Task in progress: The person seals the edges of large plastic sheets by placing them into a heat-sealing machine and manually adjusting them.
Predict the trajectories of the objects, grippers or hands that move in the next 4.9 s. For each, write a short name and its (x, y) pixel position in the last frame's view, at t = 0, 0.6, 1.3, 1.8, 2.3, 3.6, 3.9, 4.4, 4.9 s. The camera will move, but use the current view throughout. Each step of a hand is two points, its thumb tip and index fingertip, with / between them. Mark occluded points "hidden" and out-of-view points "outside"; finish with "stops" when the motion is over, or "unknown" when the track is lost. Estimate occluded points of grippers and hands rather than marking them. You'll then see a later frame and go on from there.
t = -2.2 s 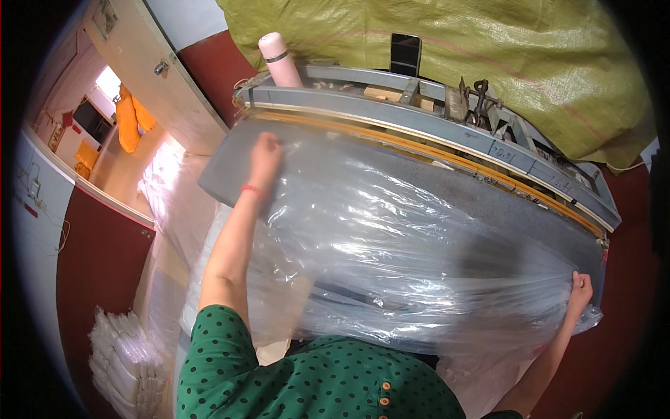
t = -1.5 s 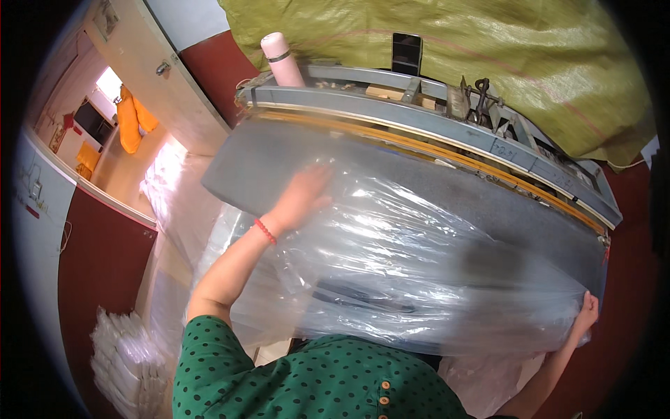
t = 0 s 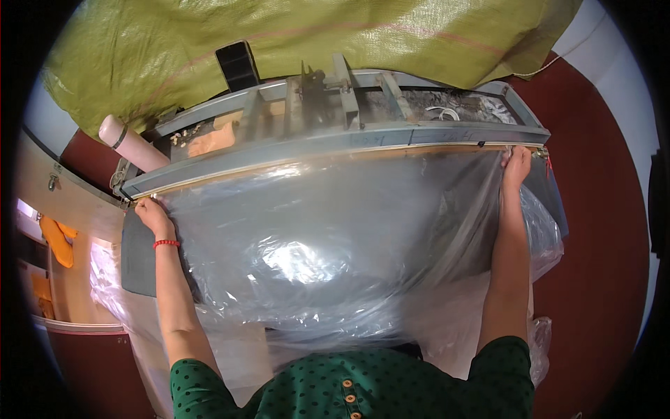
large clear plastic sheet: (335, 251) (341, 281) (312, 298) (263, 351) (264, 349) (285, 277) (311, 270) (399, 256) (416, 280)
left hand: (148, 197)/(149, 197) (134, 265)/(132, 262) (147, 304)/(149, 296) (217, 266)/(180, 230) (220, 254)/(214, 260) (147, 246)/(134, 238) (134, 233)/(128, 229) (446, 336)/(459, 317) (441, 379)/(446, 369)
right hand: (518, 146)/(514, 149) (558, 228)/(568, 230) (472, 191)/(465, 154) (290, 280)/(270, 241) (229, 282)/(211, 246) (552, 195)/(553, 198) (548, 199)/(550, 202) (544, 192)/(545, 198) (544, 192)/(544, 196)

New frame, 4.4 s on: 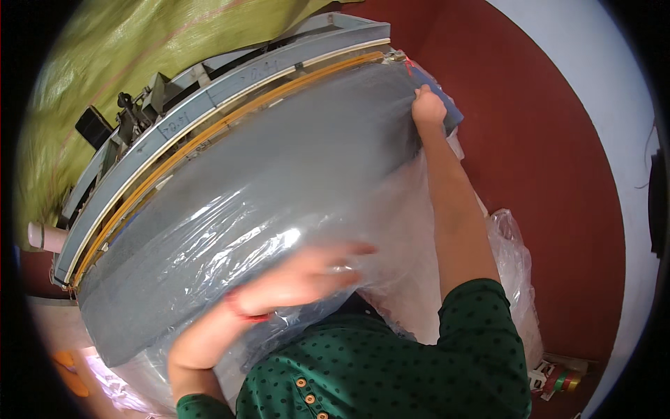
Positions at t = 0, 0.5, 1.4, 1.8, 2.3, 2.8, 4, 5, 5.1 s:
large clear plastic sheet: (298, 220) (296, 233) (275, 267) (280, 261) (178, 309) (225, 293) (235, 243) (248, 218) (247, 219)
left hand: (342, 277)/(354, 251) (359, 327)/(360, 313) (137, 399)/(119, 371) (178, 363)/(169, 348) unknown
right hand: (418, 90)/(424, 95) (418, 89)/(423, 94) (427, 86)/(429, 96) (433, 83)/(433, 90) (432, 83)/(434, 87) (436, 82)/(438, 88) (400, 56)/(407, 65) (371, 66)/(370, 68) (370, 67)/(369, 67)

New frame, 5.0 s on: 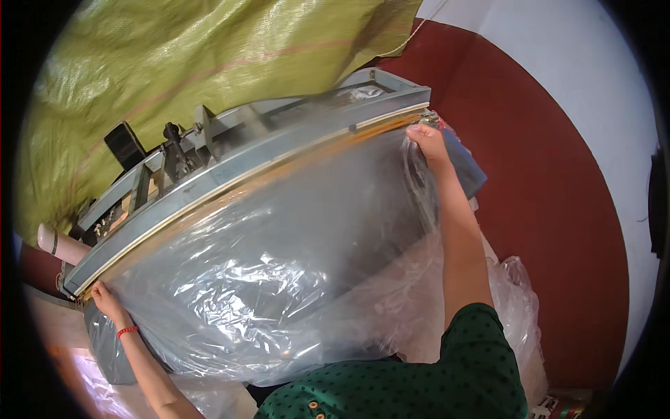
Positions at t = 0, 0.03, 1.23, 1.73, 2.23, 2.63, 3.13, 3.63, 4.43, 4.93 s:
large clear plastic sheet: (288, 267) (287, 268) (279, 273) (212, 346) (235, 359) (282, 342) (281, 310) (332, 296) (292, 334) (240, 363)
left hand: (96, 280)/(102, 283) (96, 281)/(101, 283) (94, 286)/(97, 285) (115, 343)/(114, 343) (161, 395)/(161, 392) (164, 398)/(166, 393) (101, 318)/(92, 314) (184, 314)/(193, 306) (235, 400)/(241, 394) unknown
right hand: (409, 127)/(407, 128) (407, 128)/(406, 127) (407, 114)/(401, 123) (369, 129)/(373, 111) (190, 291)/(197, 285) (502, 162)/(498, 164) (474, 158)/(478, 165) (473, 156)/(476, 159) (471, 156)/(474, 157) (472, 152)/(474, 152)

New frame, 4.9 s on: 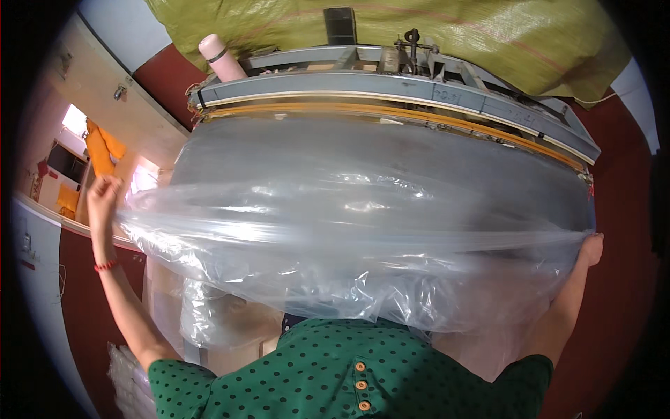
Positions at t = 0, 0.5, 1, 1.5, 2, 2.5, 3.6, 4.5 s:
large clear plastic sheet: (345, 241) (356, 240) (345, 239) (340, 241) (342, 244) (344, 234) (405, 199) (412, 195)
left hand: (117, 181)/(117, 185) (231, 190)/(220, 165) (246, 214)/(238, 202) (263, 229)/(256, 220) (265, 243)/(260, 244) (250, 158)/(246, 157) (217, 115)/(220, 117) (212, 117)/(215, 117)
right hand: (597, 234)/(598, 236) (597, 235)/(599, 238) (598, 235)/(599, 239) (599, 234)/(600, 238) (599, 234)/(600, 238) (601, 235)/(600, 236) (612, 204)/(610, 201) (583, 170)/(581, 173)

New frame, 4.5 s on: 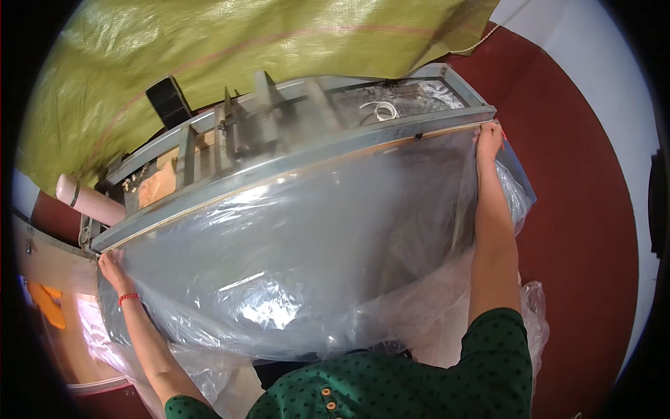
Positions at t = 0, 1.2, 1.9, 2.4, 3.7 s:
large clear plastic sheet: (309, 257) (256, 328) (312, 305) (344, 292) (348, 284)
left hand: (105, 251)/(108, 249) (165, 367)/(164, 364) (123, 279)/(113, 271) (205, 288)/(212, 277) (377, 269)/(371, 236)
right hand: (485, 122)/(484, 126) (256, 214)/(261, 212) (520, 177)/(521, 179) (516, 173)/(520, 176) (515, 173)/(518, 174)

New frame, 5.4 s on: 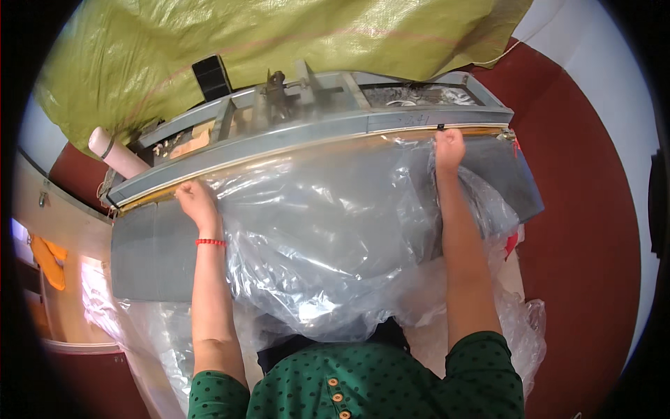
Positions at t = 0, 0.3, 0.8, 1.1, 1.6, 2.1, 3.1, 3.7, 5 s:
large clear plastic sheet: (330, 241) (330, 246) (326, 272) (300, 304) (282, 315) (230, 285) (367, 242) (343, 288) (283, 268)
left hand: (196, 178)/(196, 184) (188, 179)/(198, 180) (240, 206)/(250, 214) (236, 250)/(238, 245) (223, 286)/(219, 290) (70, 274)/(62, 272) (373, 287)/(381, 274) (321, 392)/(353, 384) (197, 242)/(185, 216)
right hand: (437, 131)/(441, 135) (436, 129)/(439, 133) (478, 140)/(487, 132) (252, 246)/(244, 229) (243, 230)/(233, 223) (499, 155)/(498, 156) (519, 172)/(520, 179) (518, 171)/(519, 177) (522, 170)/(525, 175)

